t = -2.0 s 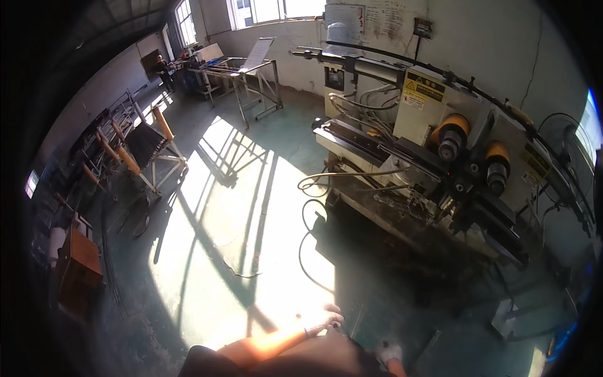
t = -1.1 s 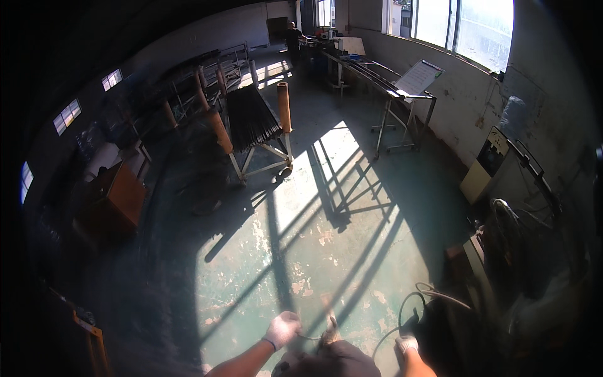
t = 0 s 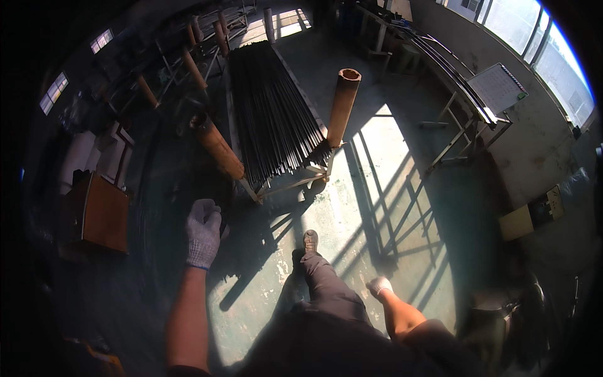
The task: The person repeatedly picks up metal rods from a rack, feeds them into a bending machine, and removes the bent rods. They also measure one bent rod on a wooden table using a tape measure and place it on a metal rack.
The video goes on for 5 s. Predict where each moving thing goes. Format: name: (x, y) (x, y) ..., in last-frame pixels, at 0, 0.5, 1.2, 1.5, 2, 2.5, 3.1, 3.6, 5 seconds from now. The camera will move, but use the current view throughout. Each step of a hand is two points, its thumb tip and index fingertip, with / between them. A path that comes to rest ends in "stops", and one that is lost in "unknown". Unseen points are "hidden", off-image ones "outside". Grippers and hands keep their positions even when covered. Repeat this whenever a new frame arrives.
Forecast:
bundle of dark metal rods: hidden hidden (287, 104) (290, 98) (294, 111) (306, 167) (380, 281) outside hidden
left hand: (215, 216)/(213, 206) (207, 118)/(198, 118) (216, 109)/(207, 113) (217, 106)/(210, 110) (238, 125)/(234, 121) (323, 198)/(326, 204) (395, 243)/(396, 248) (491, 372)/(492, 371) outside
right hand: (366, 286)/(371, 287) (306, 157)/(321, 150) (306, 162)/(310, 163) (302, 153)/(307, 156) (322, 187)/(330, 199) (362, 363)/(368, 373) outside outside unknown

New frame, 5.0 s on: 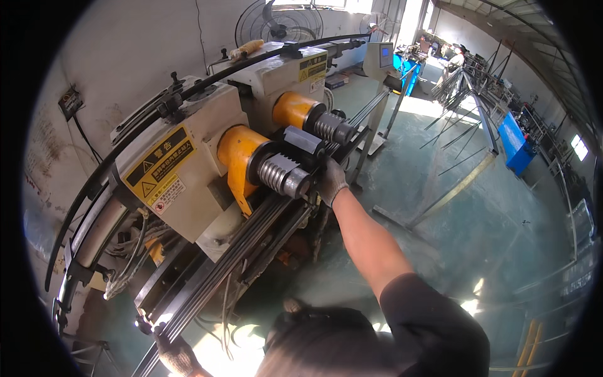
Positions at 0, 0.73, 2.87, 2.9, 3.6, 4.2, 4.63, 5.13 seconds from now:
bundle of dark metal rods: (306, 181) (308, 174) (308, 171) (308, 171) (315, 162) stops
left hand: (175, 336)/(159, 319) (188, 303)/(180, 295) (139, 367)/(136, 360) (136, 370)/(133, 363) (137, 375)/(132, 367) outside/(174, 374) (240, 305)/(235, 302) (248, 307)/(235, 293)
right hand: (323, 151)/(311, 152) (315, 160)/(307, 168) (344, 270)/(341, 268) (347, 271)/(344, 270) (353, 263)/(349, 261) (325, 262)/(327, 258) (334, 238)/(338, 234) (339, 235)/(341, 235)

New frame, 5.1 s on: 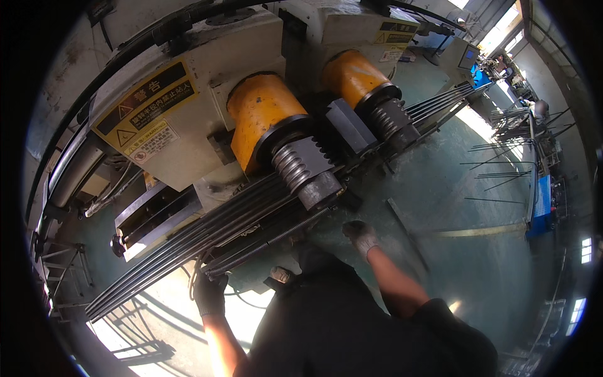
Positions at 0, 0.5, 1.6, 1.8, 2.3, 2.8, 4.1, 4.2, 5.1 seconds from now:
bundle of dark metal rods: (347, 158) (351, 164) (363, 169) (358, 166) (350, 163) (354, 159) (354, 165) (353, 161) (361, 159)
left hand: (220, 275)/(210, 257) (143, 288)/(149, 279) unknown
right hand: (343, 228)/(346, 227) (371, 153)/(359, 149) (349, 127)/(346, 124) (347, 127)/(343, 126) (341, 129)/(339, 125) (344, 128)/(341, 125) (328, 143)/(324, 136) (329, 143)/(323, 134) (331, 146)/(331, 138)

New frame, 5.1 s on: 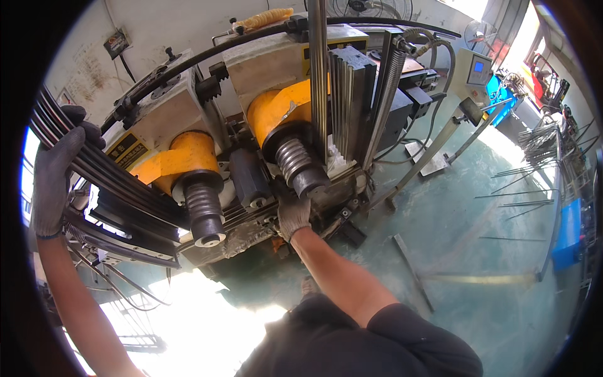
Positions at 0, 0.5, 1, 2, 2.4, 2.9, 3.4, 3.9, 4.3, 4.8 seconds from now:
bundle of dark metal rods: (262, 205) (363, 306) (516, 321) hidden hidden hidden hidden hidden hidden hidden
left hand: (80, 132)/(84, 119) (93, 306)/(88, 284) (325, 330)/(335, 324) (377, 360)/(367, 355) outside outside outside unknown
right hand: (275, 186)/(279, 178) (365, 264)/(363, 262) (531, 296)/(531, 296) (489, 258)/(494, 247) (352, 326)/(352, 317) (291, 350)/(294, 350) (156, 371)/(157, 367) outside outside outside

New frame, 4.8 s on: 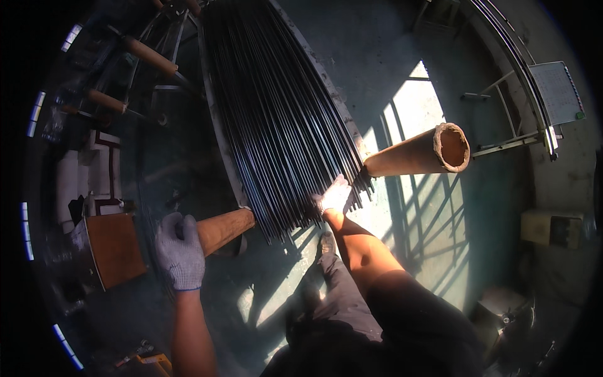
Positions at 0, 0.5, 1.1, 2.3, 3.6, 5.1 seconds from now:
bundle of dark metal rods: hidden (276, 107) (283, 92) (342, 299) outside outside
left hand: (184, 218)/(179, 218) (176, 217)/(177, 221) (176, 212)/(177, 217) (357, 298)/(353, 302) outside outside
right hand: (313, 197)/(343, 175) (311, 198)/(320, 198) (317, 188)/(326, 195) outside outside outside

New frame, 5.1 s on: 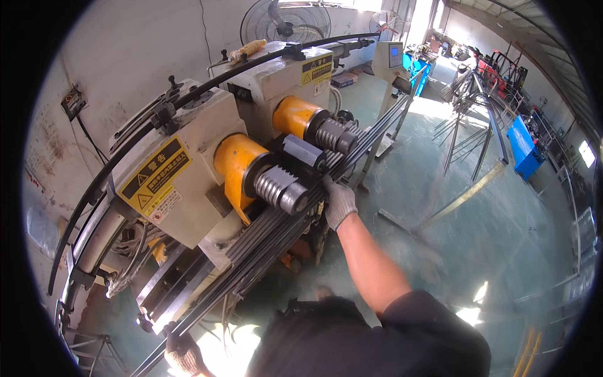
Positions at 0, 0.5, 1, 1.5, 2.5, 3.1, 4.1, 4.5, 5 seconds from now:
bundle of dark metal rods: (311, 193) (307, 190) (303, 191) (304, 192) (307, 181) (229, 244) (326, 177) (326, 177) (316, 177)
left hand: (176, 327)/(171, 321) (190, 315)/(186, 308) (180, 316)/(171, 308) (195, 301)/(188, 293) (177, 323)/(171, 318) (133, 370)/(129, 362) (234, 315)/(231, 315) (234, 306)/(229, 302) (208, 308)/(206, 305)
right hand: (327, 173)/(323, 172) (320, 165)/(314, 166) (313, 167)/(307, 172) (321, 168)/(311, 174) (349, 241)/(351, 245) (367, 288)/(358, 282) (348, 248)/(351, 246) (337, 245)/(341, 244) (335, 170)/(327, 171)

